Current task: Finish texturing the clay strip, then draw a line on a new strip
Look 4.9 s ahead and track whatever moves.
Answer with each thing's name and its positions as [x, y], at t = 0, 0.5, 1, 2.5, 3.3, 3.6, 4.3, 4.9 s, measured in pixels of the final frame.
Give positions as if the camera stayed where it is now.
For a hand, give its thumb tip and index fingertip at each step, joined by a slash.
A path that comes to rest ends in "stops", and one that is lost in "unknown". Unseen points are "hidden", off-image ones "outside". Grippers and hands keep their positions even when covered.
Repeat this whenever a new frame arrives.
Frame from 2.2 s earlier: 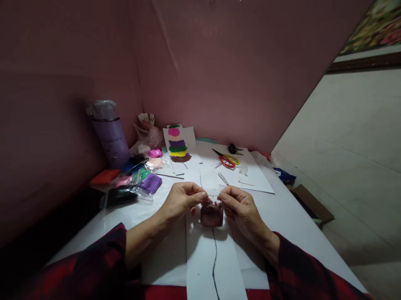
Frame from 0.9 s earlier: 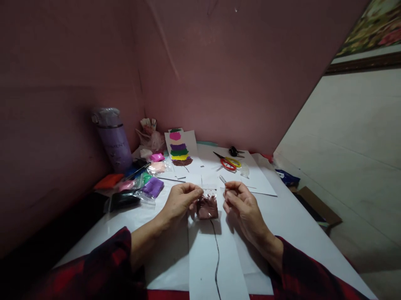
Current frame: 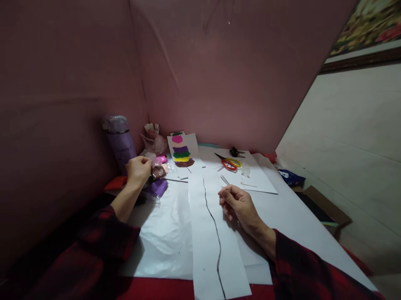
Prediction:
clear bag of brown clay: [158, 172] [166, 175] stops
small piece of brown clay: hidden hidden [201, 189] [206, 264] [203, 261] [204, 266] [205, 264] [206, 263]
left hand: [151, 161]/[151, 162] [215, 196]/[218, 190] [204, 189]/[205, 186] [204, 275]/[207, 265] [203, 273]/[206, 263] [202, 274]/[206, 266] [207, 273]/[207, 264] [206, 270]/[207, 262]
right hand: [221, 188]/[222, 195] [228, 185]/[207, 195] [216, 195]/[216, 195] [216, 198]/[217, 204] stops

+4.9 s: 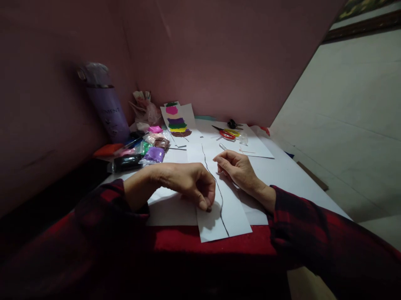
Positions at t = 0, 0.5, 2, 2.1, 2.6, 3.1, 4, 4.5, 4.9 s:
small piece of brown clay: [209, 208] [200, 174] [188, 189] [191, 174] [206, 209] [207, 210] [202, 162] [204, 167] [190, 146]
left hand: [209, 213]/[210, 208] [201, 175]/[204, 170] [186, 189]/[188, 186] [192, 180]/[191, 178] [209, 214]/[207, 208] [208, 213]/[207, 208] [207, 164]/[202, 162] [206, 166]/[202, 165] [191, 145]/[189, 147]
right hand: [215, 158]/[216, 164] [214, 159]/[215, 165] [215, 159]/[215, 164] [215, 159]/[215, 165] [214, 159]/[215, 165] [214, 159]/[215, 165] [209, 187]/[205, 193] [209, 209]/[216, 221] [205, 212]/[210, 219]

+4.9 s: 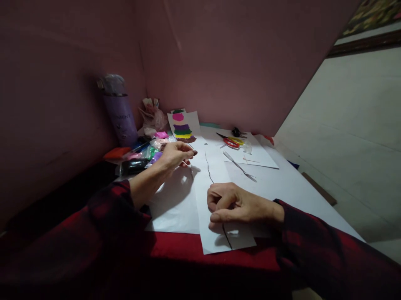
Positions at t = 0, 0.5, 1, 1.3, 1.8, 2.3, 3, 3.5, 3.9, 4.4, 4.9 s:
small piece of brown clay: [195, 152] [199, 171] [198, 172] [200, 168] [198, 173] [201, 162] [199, 154] [197, 150] [189, 145] [200, 147] [210, 149]
left hand: [196, 152]/[194, 153] [199, 172]/[200, 169] [197, 172]/[199, 171] [202, 169]/[201, 167] [197, 173]/[200, 171] [203, 162]/[198, 162] [201, 149]/[201, 158] [199, 148]/[198, 154] [192, 141]/[190, 144] [208, 143]/[208, 149] [210, 144]/[210, 153]
right hand: [209, 220]/[214, 228] [225, 160]/[218, 178] [223, 160]/[217, 178] [223, 161]/[217, 179] [223, 160]/[217, 179] [223, 160]/[217, 179] [249, 144]/[241, 161] [250, 113]/[254, 126] [216, 151]/[215, 158] [212, 158]/[214, 168] [213, 147]/[211, 151]

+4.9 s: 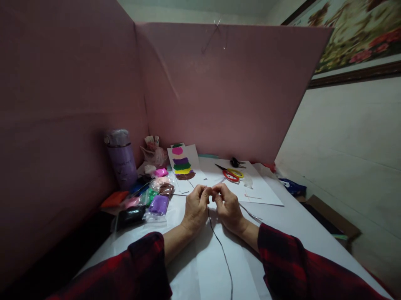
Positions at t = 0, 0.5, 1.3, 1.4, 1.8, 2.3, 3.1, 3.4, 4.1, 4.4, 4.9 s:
right hand: [214, 190]/[212, 194] [213, 195]/[210, 197] [216, 195]/[212, 194] stops

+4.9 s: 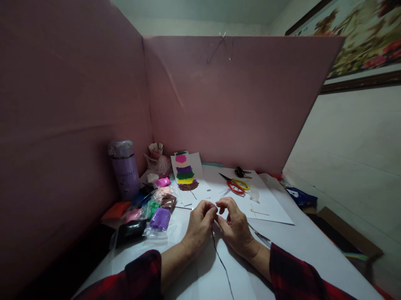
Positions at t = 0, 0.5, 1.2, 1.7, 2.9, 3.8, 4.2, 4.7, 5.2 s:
left hand: [217, 207]/[216, 212] [220, 207]/[216, 212] [219, 204]/[216, 213] [219, 206]/[218, 216] [217, 209]/[218, 213] [212, 202]/[213, 208] [216, 205]/[215, 205] [218, 206]/[219, 206] [209, 199]/[207, 203]
right hand: [220, 214]/[217, 209] [220, 212]/[217, 210] [220, 212]/[217, 210] [220, 212]/[215, 209] [220, 214]/[214, 207] [221, 207]/[219, 208] [223, 204]/[217, 201] [219, 210]/[215, 207] [222, 201]/[222, 202]

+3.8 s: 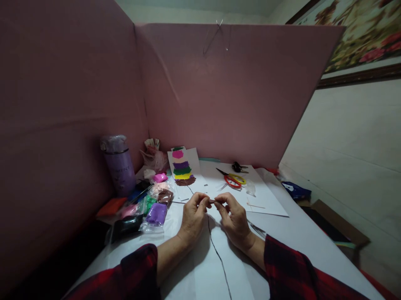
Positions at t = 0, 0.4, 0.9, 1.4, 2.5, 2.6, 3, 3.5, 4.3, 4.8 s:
left hand: [208, 197]/[210, 203] [212, 200]/[211, 200] [214, 200]/[215, 200] [205, 194]/[203, 197] [204, 193]/[203, 197] [207, 194]/[205, 196] [215, 198]/[214, 201] [208, 195]/[206, 202] [209, 196]/[208, 200] [210, 196]/[209, 198]
right hand: [217, 201]/[215, 202] [219, 199]/[213, 195] [215, 204]/[211, 201] [218, 196]/[218, 196] [218, 195]/[219, 195] [218, 194]/[218, 195] [217, 198]/[212, 197] [215, 197]/[216, 198] [214, 197]/[217, 198] [216, 195]/[217, 193]

